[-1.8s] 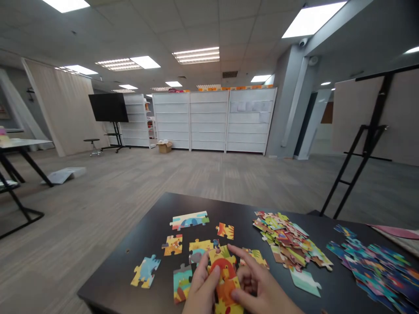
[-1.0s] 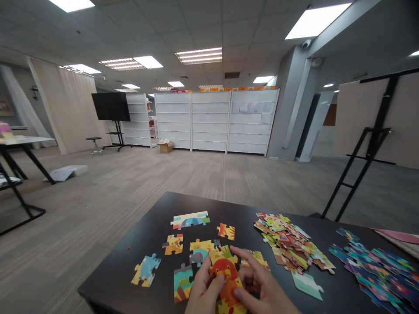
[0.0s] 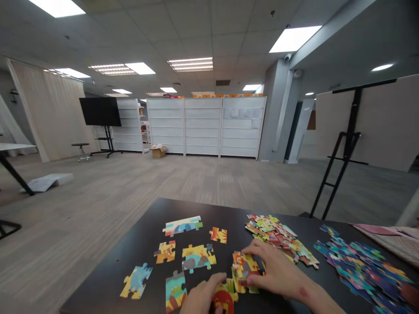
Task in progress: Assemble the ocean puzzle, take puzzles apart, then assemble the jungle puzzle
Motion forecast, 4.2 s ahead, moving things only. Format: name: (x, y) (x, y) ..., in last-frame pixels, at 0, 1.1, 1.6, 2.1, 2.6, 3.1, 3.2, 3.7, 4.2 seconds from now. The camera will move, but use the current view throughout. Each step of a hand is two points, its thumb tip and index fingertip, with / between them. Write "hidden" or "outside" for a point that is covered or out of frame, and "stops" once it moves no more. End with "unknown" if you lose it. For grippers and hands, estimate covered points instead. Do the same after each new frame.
orange lion body puzzle piece: (252, 283) outside outside outside outside outside stops
lion head puzzle piece: hidden outside (228, 301) (229, 298) (230, 297) (234, 289) stops
small stack of jungle puzzle pieces: (243, 266) (243, 266) (243, 266) (243, 266) (243, 266) (245, 265) (246, 261) (246, 253) (246, 253)
right hand: (250, 283)/(242, 255) (240, 283)/(241, 302) (252, 312)/(240, 307) outside outside (245, 279)/(233, 253) (244, 271)/(235, 248) (251, 249)/(242, 243) (253, 257)/(244, 260)

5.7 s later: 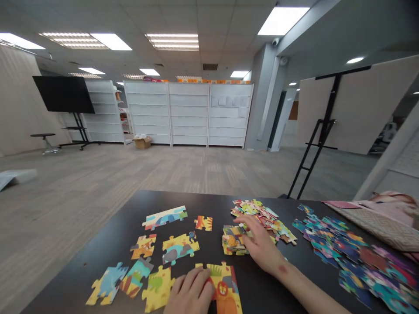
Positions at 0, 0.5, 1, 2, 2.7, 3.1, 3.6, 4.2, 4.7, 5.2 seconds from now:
yellow puzzle piece with red animal: (207, 279) (199, 273) (204, 269) (197, 273) stops
yellow and teal puzzle section with grey animal: (181, 247) (181, 247) (181, 247) (181, 247) (181, 247) (181, 247) (175, 238) (176, 236) (160, 252) (158, 253)
orange and yellow patterned puzzle piece: (143, 247) (143, 247) (143, 247) (143, 247) (144, 244) (147, 243) (150, 243) (148, 240) (156, 235) (156, 235)
yellow and brown edge puzzle piece: hidden hidden hidden (126, 231) (127, 250) (131, 248) hidden hidden hidden hidden
left hand: (214, 297)/(211, 291) (212, 289)/(209, 277) (210, 289)/(211, 268) (119, 241)/(129, 221) (125, 251)/(133, 246) (131, 253)/(139, 242) (132, 255)/(143, 243) (131, 251)/(140, 242) (140, 245)/(150, 240) (141, 263)/(155, 243)
right hand: (245, 235)/(234, 224) (233, 243)/(229, 234) (231, 240)/(231, 229) unknown

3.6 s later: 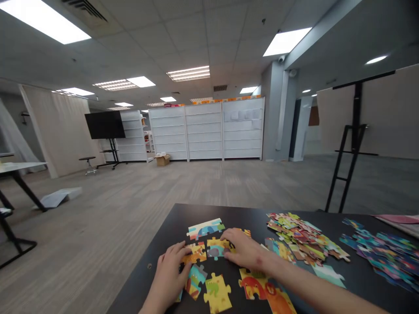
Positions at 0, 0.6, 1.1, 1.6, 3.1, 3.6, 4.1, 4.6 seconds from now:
yellow and teal puzzle section with grey animal: (221, 249) (220, 248) (210, 262) (209, 262) (208, 263) (206, 260) stops
orange and yellow patterned puzzle piece: (197, 253) (196, 250) (202, 246) (203, 246) (197, 241) stops
cream and green puzzle piece: hidden hidden hidden hidden (260, 272) (258, 268) (256, 260) (255, 264)
left hand: (186, 263)/(192, 253) (186, 259)/(190, 251) (192, 254)/(199, 250) (197, 270)/(205, 252) (202, 270)/(205, 258) (202, 275)/(205, 261) (196, 273)/(201, 261) (194, 270)/(199, 259)
right hand: (229, 250)/(222, 242) (226, 261)/(218, 243) (223, 272)/(211, 265) (222, 270)/(208, 265) (277, 281)/(261, 264) (271, 276)/(263, 269) (267, 269)/(261, 263) (269, 272)/(262, 265)

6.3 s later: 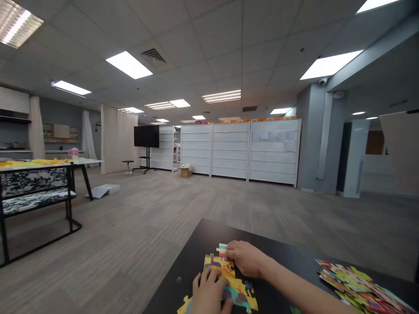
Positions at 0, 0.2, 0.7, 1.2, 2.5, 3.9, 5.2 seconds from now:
left hand: (232, 305)/(232, 287) (232, 307)/(232, 287) (232, 302)/(232, 286) (229, 281)/(228, 262) (234, 284)/(231, 263) (232, 286)/(224, 258) (224, 283)/(221, 260)

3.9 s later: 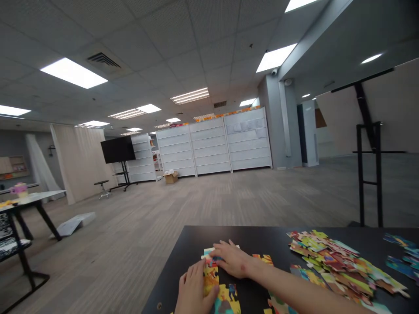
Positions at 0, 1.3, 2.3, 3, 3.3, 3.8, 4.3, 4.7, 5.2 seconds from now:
puzzle strip with sky and blue arch: (215, 257) (214, 254) (224, 255) (230, 256) (234, 256) (227, 256) (231, 256) stops
orange and yellow patterned puzzle piece: (211, 276) (206, 274) (190, 276) (192, 276) (195, 276) stops
left hand: (213, 289)/(205, 261) (206, 288)/(203, 264) (225, 279)/(223, 264) (224, 283)/(224, 260) (234, 278)/(233, 264) (226, 277)/(227, 262) (229, 280)/(228, 260) (230, 282)/(228, 260) (231, 283)/(230, 260)
right hand: (217, 263)/(208, 256) (218, 258)/(209, 258) (230, 264)/(223, 254) (245, 269)/(235, 253) (252, 264)/(242, 256) unknown

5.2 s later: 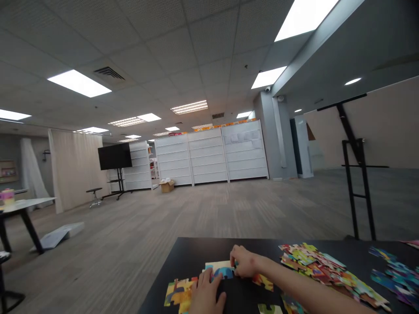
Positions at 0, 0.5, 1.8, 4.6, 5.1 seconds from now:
puzzle strip with sky and blue arch: (222, 270) (227, 269) (232, 266) stops
left hand: (222, 298)/(221, 274) (221, 296)/(223, 272) outside (152, 311)/(163, 299) outside
right hand: (231, 271)/(232, 265) (228, 265)/(230, 261) (288, 278)/(280, 271) unknown

